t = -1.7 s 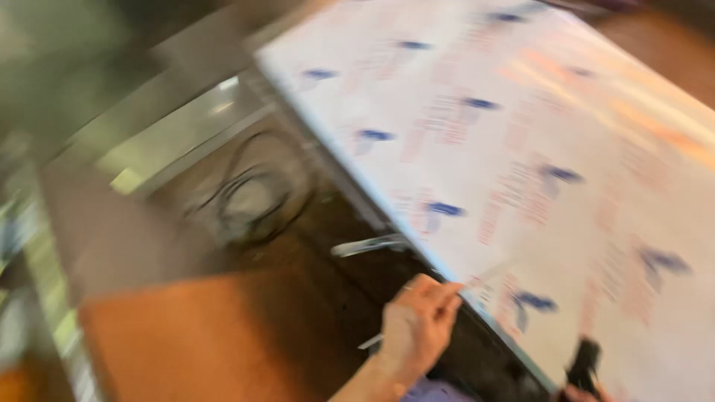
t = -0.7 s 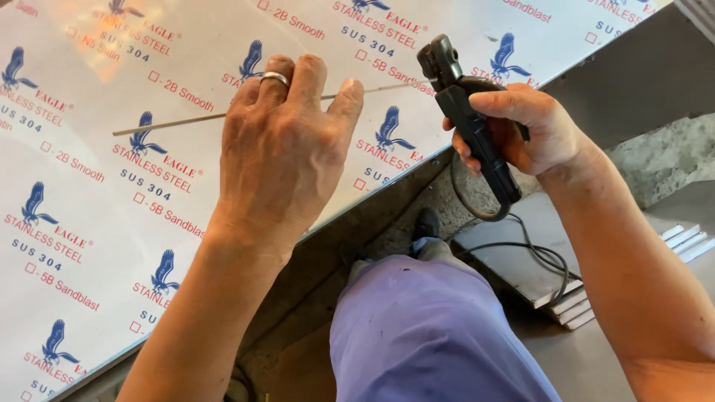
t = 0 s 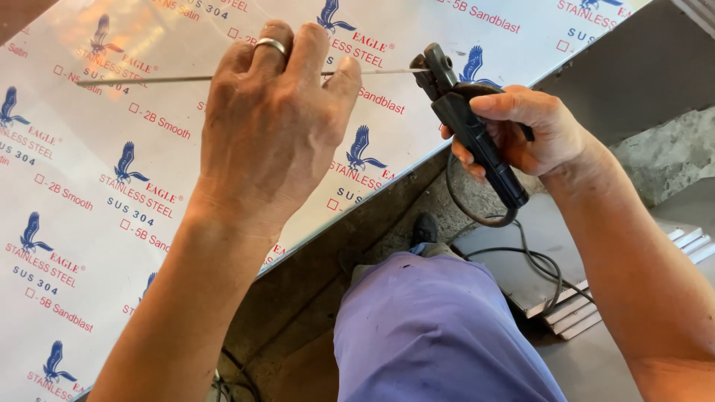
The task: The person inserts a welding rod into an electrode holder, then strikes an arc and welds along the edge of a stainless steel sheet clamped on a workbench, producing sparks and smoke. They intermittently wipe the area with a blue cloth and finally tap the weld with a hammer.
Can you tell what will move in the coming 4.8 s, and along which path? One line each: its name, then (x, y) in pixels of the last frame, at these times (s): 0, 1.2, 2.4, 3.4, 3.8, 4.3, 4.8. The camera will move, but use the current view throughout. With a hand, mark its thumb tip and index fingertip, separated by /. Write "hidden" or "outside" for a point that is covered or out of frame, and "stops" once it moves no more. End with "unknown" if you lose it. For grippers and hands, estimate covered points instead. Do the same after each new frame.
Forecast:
thin welding rod: (255, 77) (234, 84) (330, 55) outside outside outside outside
black electrode holder: (469, 125) (444, 130) (497, 65) (546, 33) (592, 7) outside outside
left hand: (328, 80)/(334, 60) (323, 90)/(338, 55) (447, 38)/(438, 25) outside outside outside outside
right hand: (485, 102)/(451, 129) (447, 115)/(419, 124) (484, 94)/(485, 58) (509, 71)/outside (589, 33)/(553, 1) outside outside

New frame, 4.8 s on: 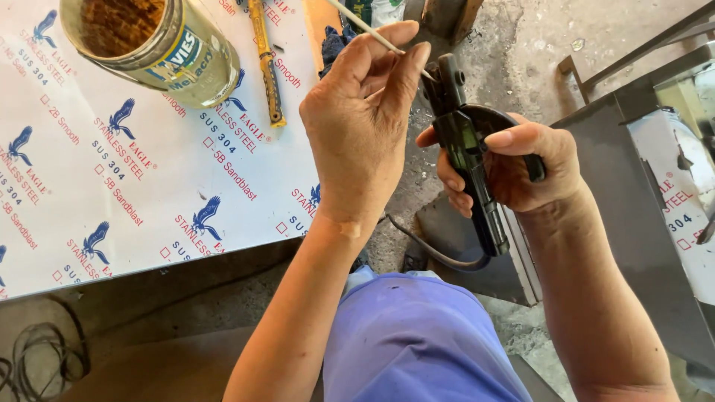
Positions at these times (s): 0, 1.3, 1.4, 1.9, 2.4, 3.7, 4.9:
thin welding rod: (360, 22) (324, 23) (302, 23) outside (288, 52) hidden outside
black electrode holder: (465, 152) (470, 141) (467, 139) (486, 111) (413, 148) outside outside
dark blue cloth: (334, 47) (334, 47) (334, 47) (334, 47) (334, 47) (380, 37) hidden
left hand: (420, 52)/(411, 50) (430, 56)/(423, 51) (428, 57)/(422, 52) (478, 216)/(458, 197) (436, 257)/(431, 233) (385, 86)/(359, 60) unknown
right hand: (503, 139)/(428, 142) (506, 132)/(431, 135) (506, 135)/(429, 135) (485, 106)/(460, 87) (392, 206)/(390, 160) (483, 20)/(465, 9) outside

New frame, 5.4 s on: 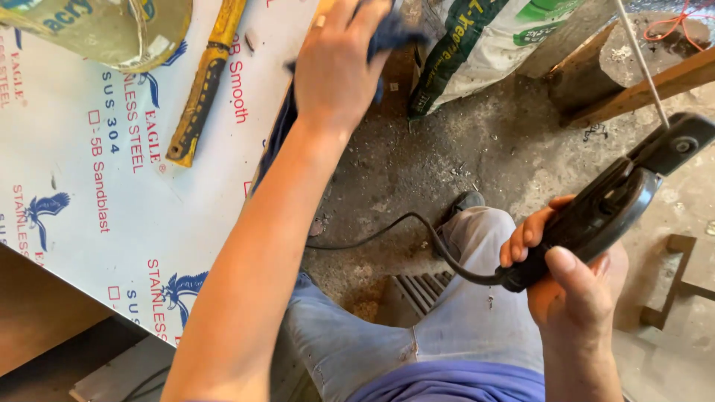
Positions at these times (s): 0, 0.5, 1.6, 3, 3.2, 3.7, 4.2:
thin welding rod: (639, 56) (635, 48) (640, 70) (629, 38) (635, 44) (633, 46) (675, 50)
black electrode holder: (603, 203) (607, 197) (606, 202) (608, 201) (609, 206) (613, 204) (645, 199)
dark blue cloth: (380, 45) hidden (306, 63) (300, 69) (379, 37) (350, 164) hidden
yellow-handled hammer: (212, 61) (212, 61) (309, 153) (177, 183) stops
right hand: (565, 258)/(558, 215) (565, 252)/(560, 205) (562, 258)/(550, 214) (571, 251)/(559, 205) (566, 247)/(562, 200) (565, 244)/(566, 200) (582, 245)/(583, 200)

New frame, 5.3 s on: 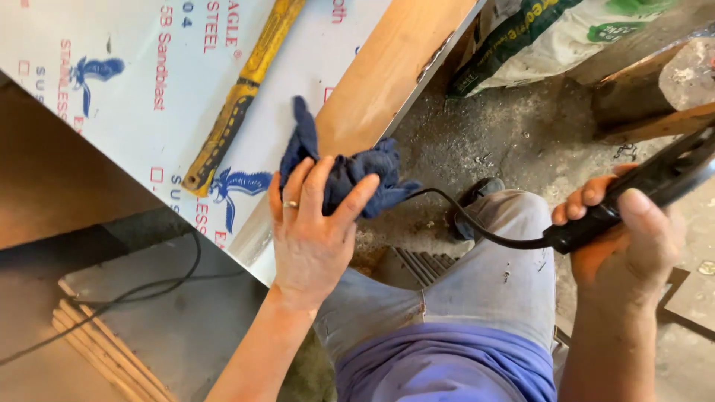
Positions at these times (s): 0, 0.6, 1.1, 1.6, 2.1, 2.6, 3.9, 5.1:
thin welding rod: hidden outside (666, 11) outside outside outside outside outside
black electrode holder: (642, 190) (662, 157) (629, 180) (685, 157) (677, 167) (661, 177) (658, 164) (669, 153)
dark blue cloth: (346, 173) (396, 87) outside outside outside (413, 20) (397, 63) (412, 66)
left hand: (347, 214)/(371, 177) (394, 127)/(424, 100) outside unknown
right hand: (631, 204)/(621, 183) (621, 178)/(621, 153) (584, 202)/(599, 172) (644, 178)/(637, 165) (633, 195)/(631, 172) (620, 203)/(617, 181) (610, 200)/(614, 172) (613, 192)/(614, 154)

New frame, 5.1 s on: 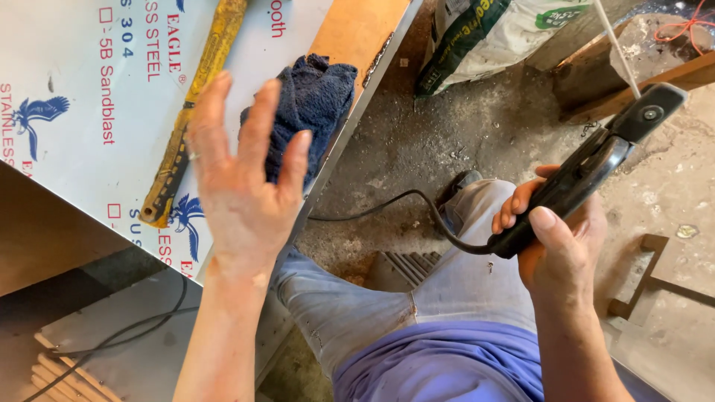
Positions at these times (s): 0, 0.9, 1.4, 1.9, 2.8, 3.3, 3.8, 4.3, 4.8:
thin welding rod: (616, 45) (625, 11) (645, 18) (594, 82) (617, 223) (607, 290) (532, 223) (542, 199) (566, 251)
black electrode holder: (584, 173) (605, 176) (615, 168) (531, 229) (503, 343) (482, 374) (441, 318) (476, 350) (500, 359)
dark blue cloth: (307, 112) (307, 112) (307, 112) (307, 112) (329, 136) (335, 125) (332, 129) (338, 132) (352, 134)
left hand: (313, 140)/(282, 96) outside outside (303, 151)/(301, 108) (327, 165)/(330, 130) (341, 152)/(345, 114) (356, 159)/(362, 115) (346, 141)/(353, 98) (351, 137)/(361, 95)
right hand: (540, 214)/(541, 175) (564, 206)/(566, 173) (574, 203)/(570, 169) (489, 251)/(502, 231) (413, 349)/(475, 317) (402, 380)/(460, 338) (382, 351)/(423, 292) (406, 398)/(445, 320) (423, 388)/(459, 330)

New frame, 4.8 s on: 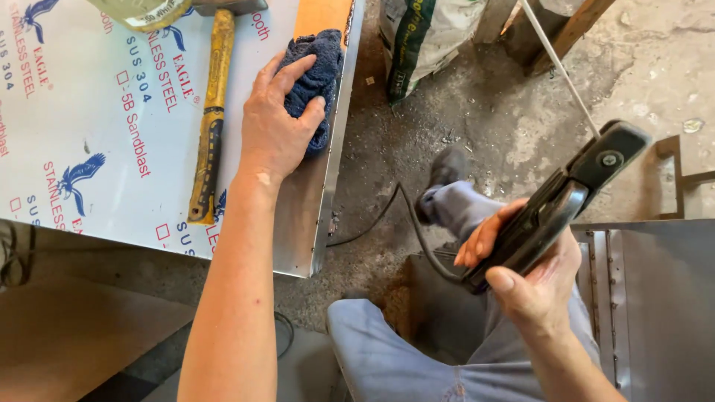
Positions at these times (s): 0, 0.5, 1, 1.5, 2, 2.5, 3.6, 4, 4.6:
thin welding rod: (556, 61) (434, 107) (460, 114) (454, 116) (435, 132) (413, 150) (413, 134) (414, 133) (464, 98)
black electrode holder: (555, 207) (514, 254) (532, 258) (534, 262) (518, 253) (486, 244) (495, 255) (495, 253) (527, 242)
dark blue cloth: (313, 84) (291, 100) (295, 83) (285, 77) (285, 77) (285, 77) (270, 77) (259, 91) (259, 91)
left hand: (318, 103)/(309, 60) (300, 124)/(282, 77) (299, 93)/(283, 45) (325, 128)/(314, 92) (377, 248)/(328, 224) (400, 250)/(344, 230) (288, 75)/(257, 29) (295, 101)/(258, 67) (352, 98)/(354, 73)
right hand: (495, 273)/(503, 212) (466, 317)/(491, 238) (475, 321)/(503, 250) (476, 312)/(509, 247) (467, 311)/(498, 254) (437, 291)/(478, 256) (447, 299)/(481, 245) (446, 296)/(480, 241) (461, 292)/(497, 239)

